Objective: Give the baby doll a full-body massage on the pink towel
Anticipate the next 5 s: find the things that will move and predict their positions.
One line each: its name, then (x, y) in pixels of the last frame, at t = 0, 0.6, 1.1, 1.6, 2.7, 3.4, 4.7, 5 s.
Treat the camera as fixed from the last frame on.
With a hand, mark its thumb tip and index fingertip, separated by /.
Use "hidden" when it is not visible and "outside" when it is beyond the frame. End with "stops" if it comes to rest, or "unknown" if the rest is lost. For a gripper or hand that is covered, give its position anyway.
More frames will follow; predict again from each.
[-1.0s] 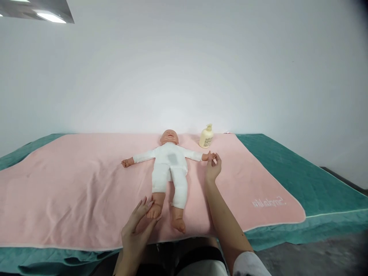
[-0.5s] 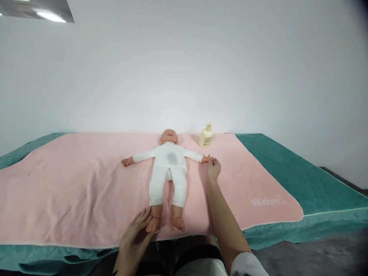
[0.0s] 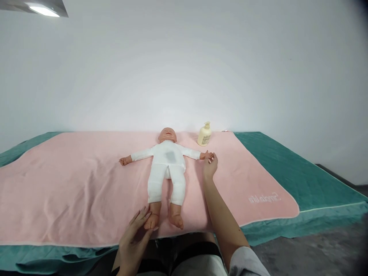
left hand: (150, 224)/(150, 214) (151, 193)/(147, 181) (158, 176)/(156, 167) (160, 181)/(158, 171) (147, 235)/(147, 221) (150, 225)/(146, 210) (159, 179)/(152, 165) (156, 189)/(148, 173)
right hand: (208, 154)/(212, 152) (188, 159)/(185, 153) (179, 164)/(175, 159) (183, 161)/(179, 156) (207, 153)/(207, 155) (195, 152)/(200, 147) (176, 164)/(173, 160) (189, 157)/(190, 152)

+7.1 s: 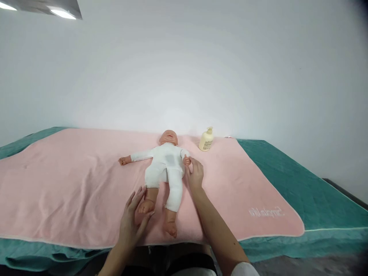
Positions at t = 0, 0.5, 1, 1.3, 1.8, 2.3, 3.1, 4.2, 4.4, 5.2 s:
left hand: (148, 208)/(144, 191) (152, 185)/(149, 168) (149, 184)/(144, 167) (144, 194)/(141, 176) (137, 222)/(137, 199) (141, 224)/(141, 205) (140, 221)/(137, 201) (154, 180)/(147, 164) (154, 181)/(147, 165) (145, 219)/(141, 198)
right hand: (187, 164)/(189, 158) (176, 170)/(173, 164) (176, 170)/(173, 164) (182, 166)/(182, 160) (209, 161)/(208, 161) (209, 162)/(207, 162) (198, 161)/(202, 156) (178, 168)/(172, 163) (179, 167)/(173, 163) (200, 160)/(204, 157)

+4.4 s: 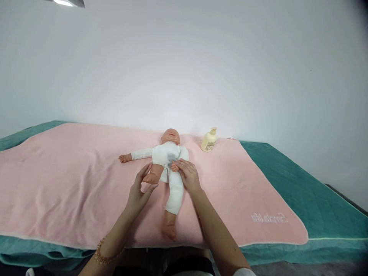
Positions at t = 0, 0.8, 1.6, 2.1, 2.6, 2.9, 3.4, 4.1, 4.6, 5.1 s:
left hand: (155, 182)/(148, 165) (144, 221)/(140, 199) (145, 224)/(142, 203) (148, 213)/(143, 190) (154, 195)/(143, 172) (155, 183)/(147, 161) (153, 188)/(148, 168) (145, 222)/(142, 199) (144, 227)/(144, 207) (145, 225)/(143, 204)
right hand: (180, 168)/(174, 164) (203, 162)/(207, 158) (208, 162)/(209, 162) (197, 162)/(204, 155) (179, 169)/(174, 161) (178, 170)/(171, 163) (179, 169)/(174, 162) (210, 161)/(208, 162) (205, 163)/(208, 165) (202, 162)/(206, 160)

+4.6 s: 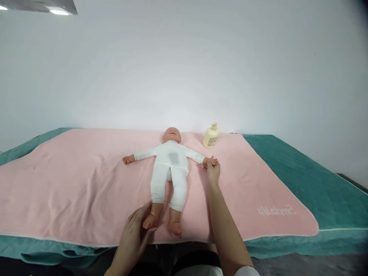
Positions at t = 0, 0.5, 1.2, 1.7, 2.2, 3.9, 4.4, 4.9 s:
left hand: (151, 225)/(149, 205) (151, 222)/(148, 203) (154, 185)/(145, 166) (151, 187)/(143, 168) (146, 225)/(142, 203) (123, 159)/(125, 155) (134, 152)/(129, 151) (161, 157)/(159, 152)
right hand: (208, 159)/(210, 161) (204, 158)/(208, 156) (179, 165)/(174, 161) (186, 163)/(186, 156) (212, 169)/(221, 167) (187, 224)/(188, 221) (193, 216)/(199, 202) (186, 190)/(192, 177)

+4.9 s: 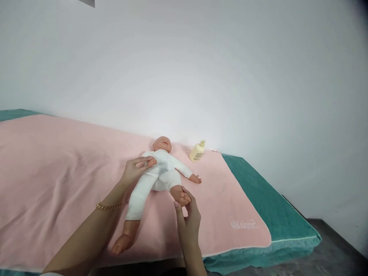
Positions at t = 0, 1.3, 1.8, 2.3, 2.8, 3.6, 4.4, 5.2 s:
right hand: (177, 202)/(183, 189) (177, 231)/(182, 214) (163, 244)/(171, 226) (170, 240)/(178, 222) (177, 209)/(184, 192) (172, 189)/(178, 175) (182, 221)/(188, 205) (170, 242)/(175, 222)

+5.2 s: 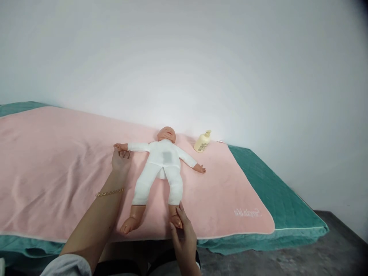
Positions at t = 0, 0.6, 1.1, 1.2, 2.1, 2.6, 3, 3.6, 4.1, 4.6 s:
left hand: (117, 145)/(122, 147) (127, 141)/(129, 139) (152, 152)/(151, 146) (156, 156)/(155, 148) (159, 162)/(159, 156) (143, 147)/(143, 141) (120, 145)/(124, 143) (118, 147)/(121, 145) (119, 145)/(122, 144) (130, 142)/(131, 139)
right hand: (174, 224)/(179, 207) (177, 222)/(180, 207) (183, 200)/(183, 188) (182, 193)/(184, 181) (178, 182)/(182, 168) (182, 205)/(189, 189) (177, 218)/(183, 203) (175, 223)/(180, 207) (175, 225)/(179, 208) (184, 217)/(188, 203)

